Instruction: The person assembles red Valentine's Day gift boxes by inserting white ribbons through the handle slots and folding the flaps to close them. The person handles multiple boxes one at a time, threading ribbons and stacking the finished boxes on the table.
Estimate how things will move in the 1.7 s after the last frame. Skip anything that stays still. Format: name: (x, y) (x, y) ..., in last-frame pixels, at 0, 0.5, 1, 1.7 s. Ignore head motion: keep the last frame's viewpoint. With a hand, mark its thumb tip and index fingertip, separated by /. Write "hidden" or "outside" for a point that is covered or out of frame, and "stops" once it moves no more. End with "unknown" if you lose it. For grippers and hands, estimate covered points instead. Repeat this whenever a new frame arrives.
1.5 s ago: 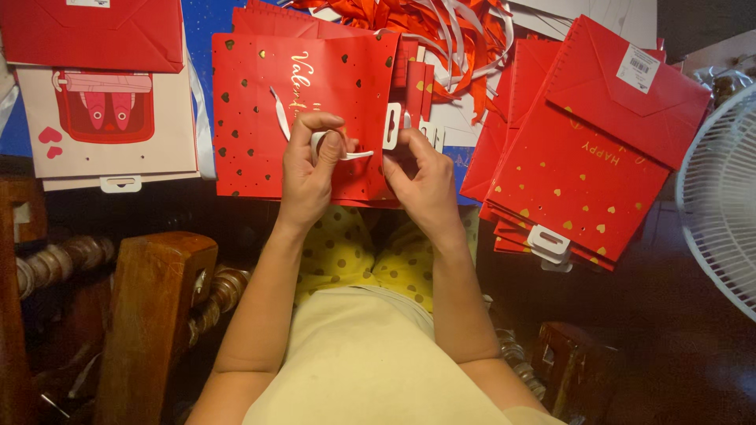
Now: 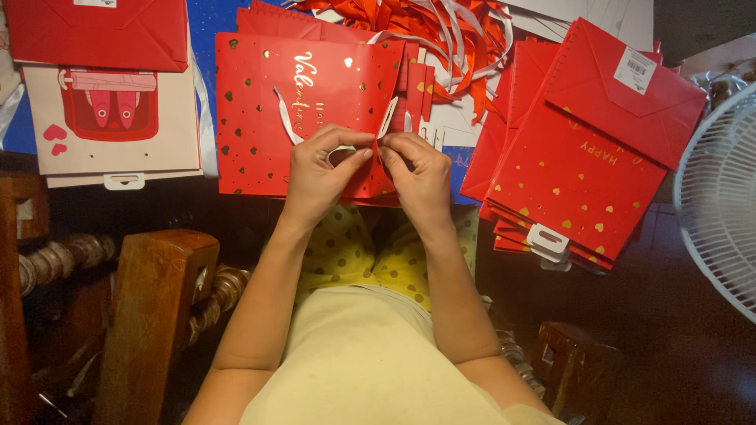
white ribbon: (333, 150) (336, 150) (336, 147) (386, 101)
left hand: (368, 152)/(372, 138) (369, 146)/(371, 136) (370, 143)/(371, 137) (303, 100)/(306, 89)
right hand: (383, 148)/(383, 142) (387, 150)/(389, 145) (397, 143)/(410, 118) (481, 109)/(474, 103)

